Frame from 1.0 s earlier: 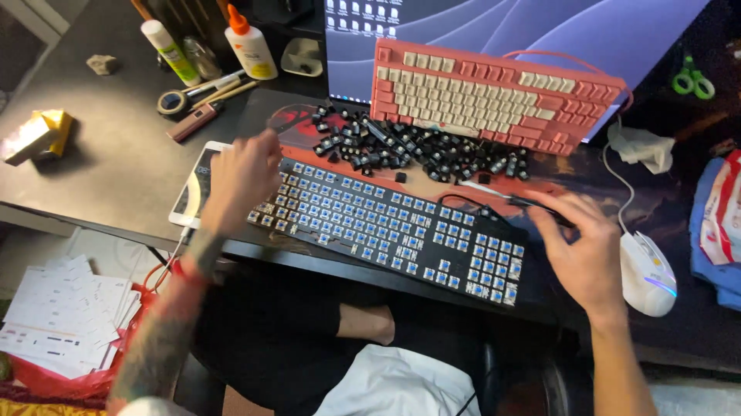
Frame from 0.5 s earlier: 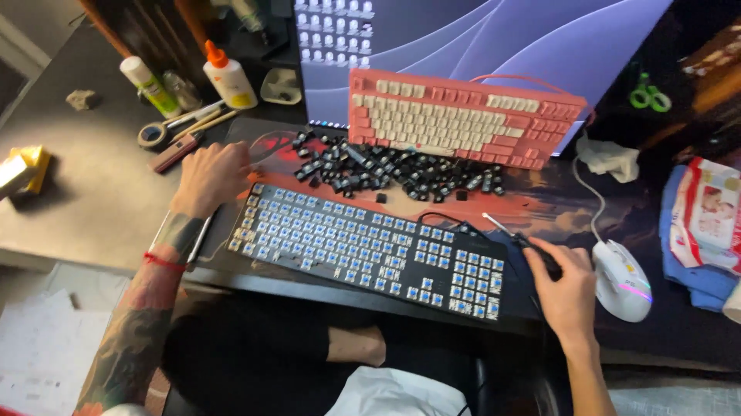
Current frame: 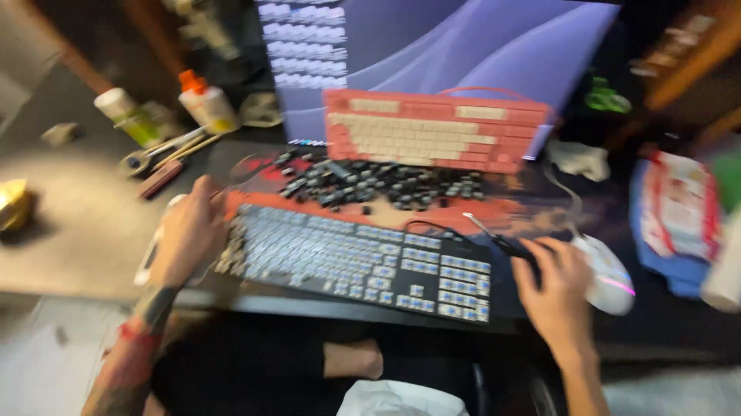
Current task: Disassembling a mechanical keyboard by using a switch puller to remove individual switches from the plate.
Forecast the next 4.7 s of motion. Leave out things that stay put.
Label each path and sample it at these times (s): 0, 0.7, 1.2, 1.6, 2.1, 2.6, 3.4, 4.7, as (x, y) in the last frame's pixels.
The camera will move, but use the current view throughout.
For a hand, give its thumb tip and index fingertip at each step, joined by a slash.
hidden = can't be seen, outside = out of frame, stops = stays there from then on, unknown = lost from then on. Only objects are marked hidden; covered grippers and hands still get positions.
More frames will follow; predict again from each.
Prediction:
white wired mouse: (604, 275) (594, 264) (592, 264) (599, 271) stops
left hand: (219, 211)/(215, 199) (238, 224)/(234, 225) (230, 232)/(231, 220) (298, 185)/(308, 191) (380, 176)/(375, 141) (388, 178)/(383, 138) (382, 181)/(378, 145) (388, 174)/(383, 130)
right hand: (519, 259)/(524, 241) (578, 267)/(579, 242) (577, 268)/(579, 245) (423, 192)/(414, 173) (395, 162)/(388, 143) (397, 158)/(394, 142) (401, 162)/(401, 146) (416, 181)/(405, 155)

